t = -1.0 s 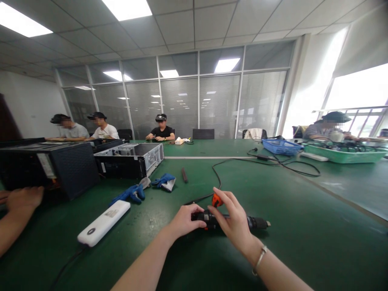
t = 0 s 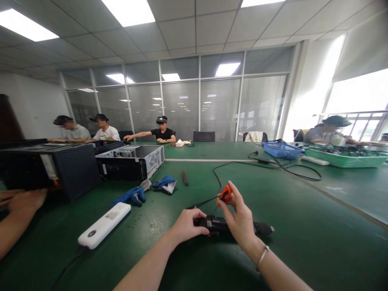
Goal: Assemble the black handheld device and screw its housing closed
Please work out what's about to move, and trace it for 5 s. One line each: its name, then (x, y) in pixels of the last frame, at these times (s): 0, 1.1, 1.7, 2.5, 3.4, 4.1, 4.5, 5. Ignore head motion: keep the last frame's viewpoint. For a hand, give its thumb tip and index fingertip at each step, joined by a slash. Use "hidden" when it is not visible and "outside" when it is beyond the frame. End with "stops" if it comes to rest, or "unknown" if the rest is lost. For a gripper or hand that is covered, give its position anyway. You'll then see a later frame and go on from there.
orange and black screwdriver: (224, 196) (218, 197) (221, 195) (219, 194) (223, 193) (219, 188) (214, 193) (199, 200)
right hand: (221, 201)/(228, 182) (216, 203)/(220, 183) (220, 202)/(222, 184) (219, 202)/(221, 183) (218, 200)/(225, 180) (218, 194)/(225, 174) (210, 201)/(219, 182) (202, 210)/(199, 190)

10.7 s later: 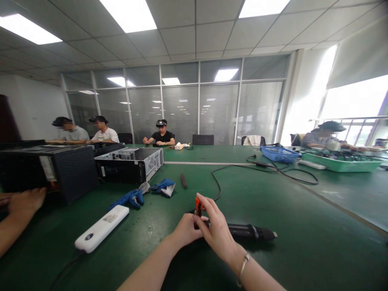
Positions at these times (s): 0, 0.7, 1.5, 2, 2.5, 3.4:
orange and black screwdriver: (198, 206) (198, 206) (199, 205) (198, 207) (203, 207) (218, 266)
right hand: (200, 215)/(197, 195) (201, 215)/(197, 195) (202, 215)/(197, 195) (201, 216)/(197, 195) (209, 215)/(212, 196) (227, 254)/(216, 232)

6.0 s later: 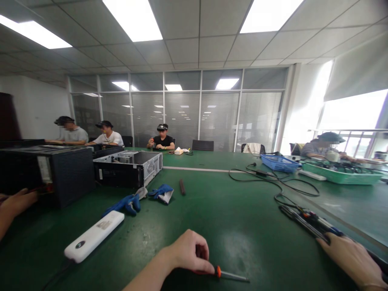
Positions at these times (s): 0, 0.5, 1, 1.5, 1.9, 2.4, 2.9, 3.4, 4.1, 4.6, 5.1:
black corded handheld device: (330, 229) (330, 229) (330, 229) (330, 229) (330, 229) (286, 225) (254, 222) (229, 220) (224, 228) stops
black plastic housing cover: (303, 224) (265, 216) (222, 224) (220, 238) (222, 247) (222, 250) (224, 252) (223, 250) (224, 251) (224, 250) (222, 245)
left hand: (215, 275)/(208, 264) (210, 238)/(206, 244) (200, 227)/(199, 217) (204, 254)/(203, 226) (206, 261)/(205, 239) (207, 263)/(205, 241) (207, 265)/(206, 242) (207, 265)/(206, 241) (207, 266)/(205, 242) (206, 265)/(207, 240) (205, 257)/(206, 235)
right hand: (315, 236)/(323, 241) (278, 227)/(278, 223) (238, 232)/(232, 224) (237, 246)/(229, 233) (238, 251)/(233, 242) unknown

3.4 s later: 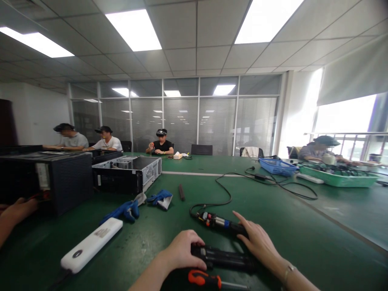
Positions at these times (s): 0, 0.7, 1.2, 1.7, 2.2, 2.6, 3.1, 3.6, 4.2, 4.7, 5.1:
black corded handheld device: (229, 226) (224, 234) (224, 233) (225, 232) (219, 232) stops
black plastic housing cover: (223, 258) (224, 259) (224, 258) (222, 252) (215, 227) stops
left hand: (207, 274)/(206, 248) (207, 275)/(205, 250) (207, 273)/(207, 247) (205, 266)/(206, 242) (197, 236)/(201, 220) (196, 233)/(201, 221) (197, 229)/(202, 220) (196, 231)/(202, 222) (196, 231)/(201, 221) (196, 228)/(201, 219) (197, 233)/(201, 223)
right hand: (242, 234)/(236, 213) (235, 241)/(228, 217) (243, 230)/(237, 223) (237, 274)/(228, 251) (230, 238)/(224, 224) (227, 238)/(221, 225) (227, 236)/(223, 224) (227, 237)/(223, 225) (226, 238)/(221, 226) stops

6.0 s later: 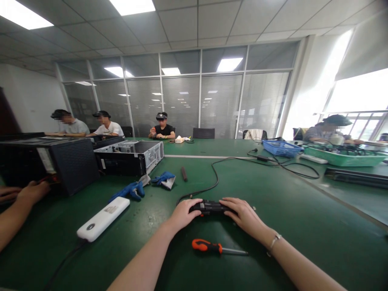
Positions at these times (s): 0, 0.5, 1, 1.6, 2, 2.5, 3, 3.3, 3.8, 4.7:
orange and black screwdriver: (214, 248) (214, 248) (222, 196) (217, 205) (209, 207) (209, 208) (211, 202) (208, 191) (212, 192) (211, 198)
right hand: (226, 211)/(219, 202) (220, 218)/(215, 207) (216, 203)/(216, 187) (217, 210)/(216, 193) (212, 212)/(206, 197) (212, 214)/(206, 201) (215, 206)/(208, 192) (209, 197)/(205, 182) (214, 199)/(212, 183) (211, 205)/(210, 190)

